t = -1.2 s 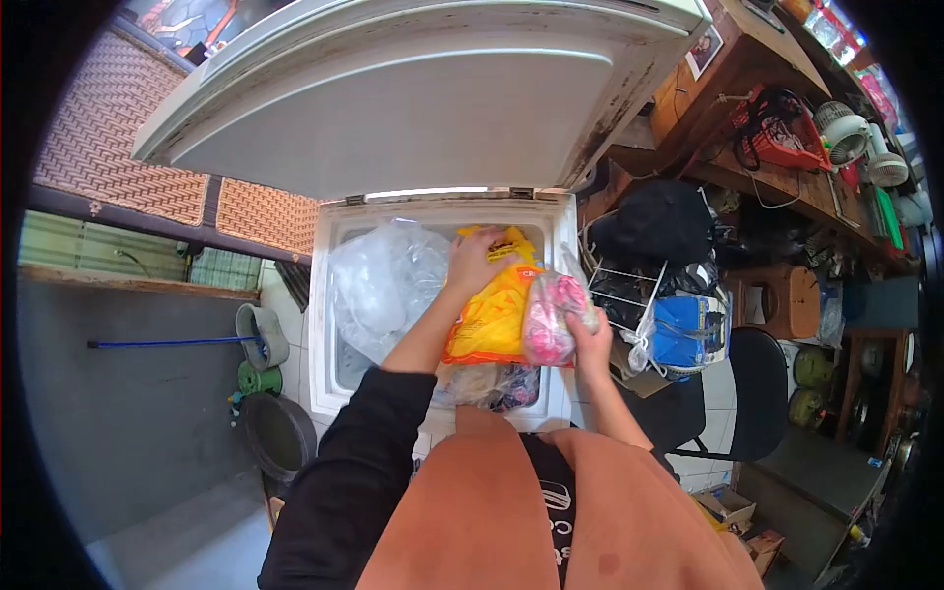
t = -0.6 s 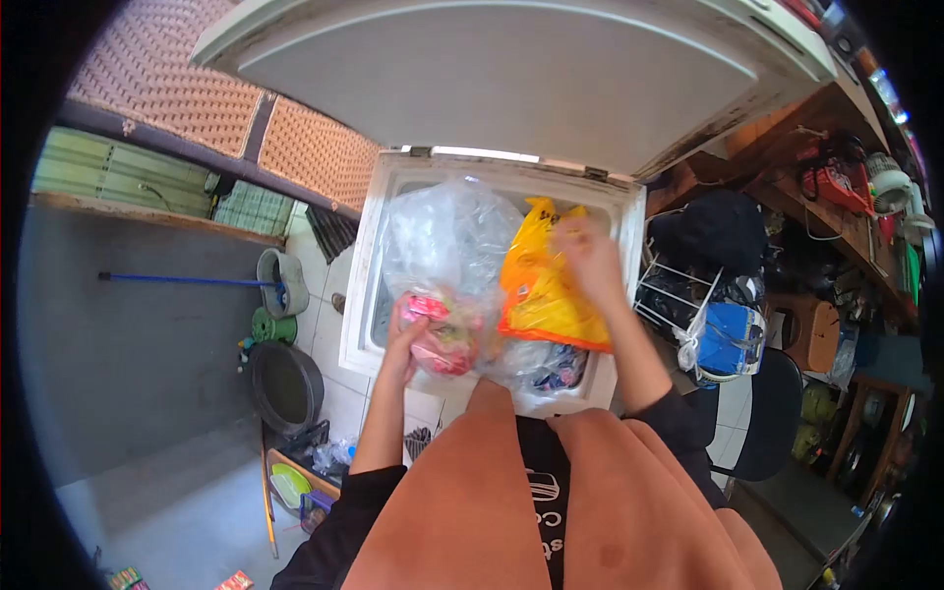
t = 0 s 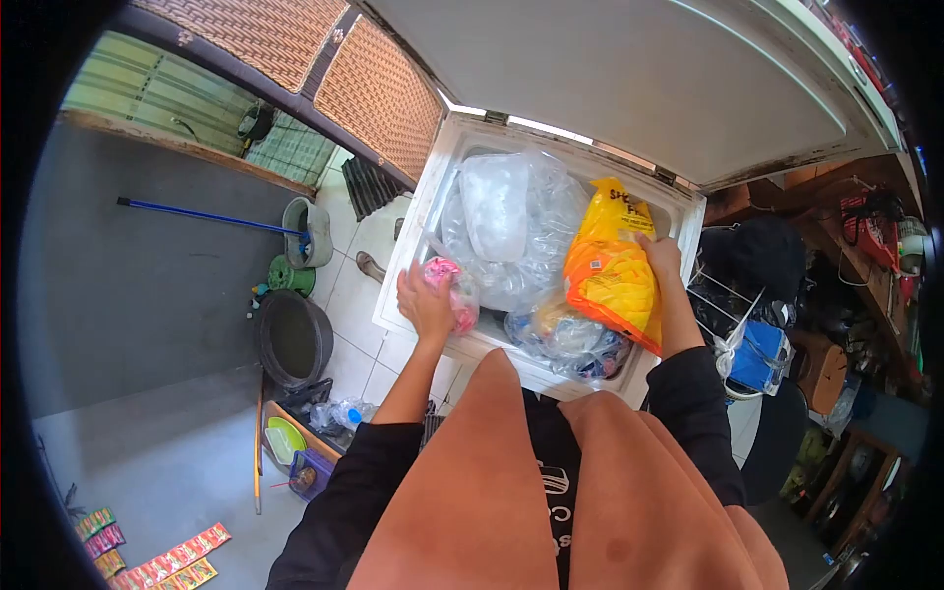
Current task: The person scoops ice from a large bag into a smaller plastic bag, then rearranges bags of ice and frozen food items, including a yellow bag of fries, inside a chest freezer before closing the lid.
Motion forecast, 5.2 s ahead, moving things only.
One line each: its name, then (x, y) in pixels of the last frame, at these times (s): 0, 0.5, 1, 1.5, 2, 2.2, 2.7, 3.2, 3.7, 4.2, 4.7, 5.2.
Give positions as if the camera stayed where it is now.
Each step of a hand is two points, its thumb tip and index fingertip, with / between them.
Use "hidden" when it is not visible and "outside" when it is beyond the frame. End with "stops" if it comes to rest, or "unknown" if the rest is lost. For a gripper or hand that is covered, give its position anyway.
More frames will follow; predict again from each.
yellow bag of fries: (612, 268) (631, 220) (640, 237) (627, 244) (628, 243) (630, 239) (613, 255) (631, 247) (629, 248) (628, 256) (631, 247) (621, 248)
clear bag of yellowish food: (561, 333) (561, 333) (561, 333) (561, 333) (561, 333) (561, 333) (561, 333) (561, 333) (576, 321) (586, 338) (567, 320) (584, 328)
left hand: (450, 278)/(411, 260) (596, 252)/(555, 189) (621, 193)/(639, 187) (582, 238)/(589, 216) (605, 227)/(606, 180) (606, 239)/(631, 208) (638, 177)/(616, 178) (606, 244)/(596, 186) (596, 280)/(638, 240) (605, 284)/(639, 249) (623, 294)/(656, 266) (544, 346)/(576, 323)
right hand: (637, 233)/(653, 248) (675, 221)/(662, 215) (672, 241)/(685, 218) (676, 281)/(671, 276) (635, 297)/(665, 253) (646, 282)/(659, 250) (677, 205)/(667, 217) (653, 324)/(656, 338) (588, 356)/(589, 338) (596, 374)/(601, 367) (573, 336)/(578, 330) (574, 361)/(606, 353)

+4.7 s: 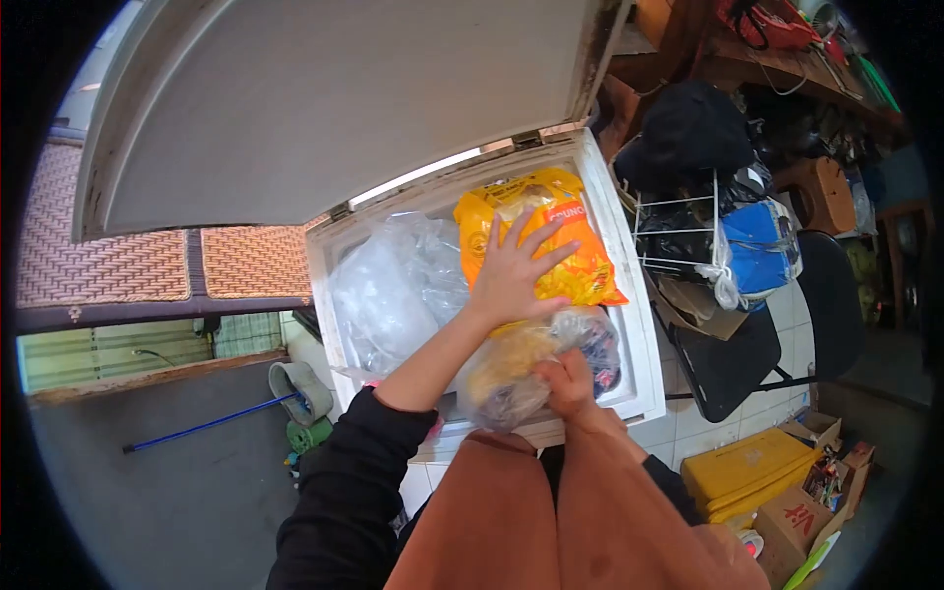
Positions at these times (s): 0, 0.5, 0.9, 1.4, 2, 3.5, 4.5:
small bag of pink food: (432, 428) (432, 428) (387, 417) (403, 406) (396, 413) (411, 429) hidden
clear bag of yellowish food: (516, 369) (538, 366) (499, 393) (506, 396) (506, 396) (506, 396) hidden
small plastic bag of ice: (381, 298) (381, 298) (381, 298) (379, 300) (427, 269) (400, 313) (431, 550)
white chest freezer lid: (354, 100) (354, 100) (354, 100) (354, 100) (354, 100) (346, 150) (442, 318)
left hand: (559, 301)/(572, 246) (515, 403)/(528, 366) (420, 435)/(357, 395) (421, 422)/(379, 391) (413, 424)/(372, 399) (372, 370)/(382, 369) (400, 585)/outside
right hand: (537, 378)/(536, 369) (551, 404)/(582, 373) (491, 417)/(497, 395) (389, 363)/(378, 325) (412, 303)/(437, 255) unknown

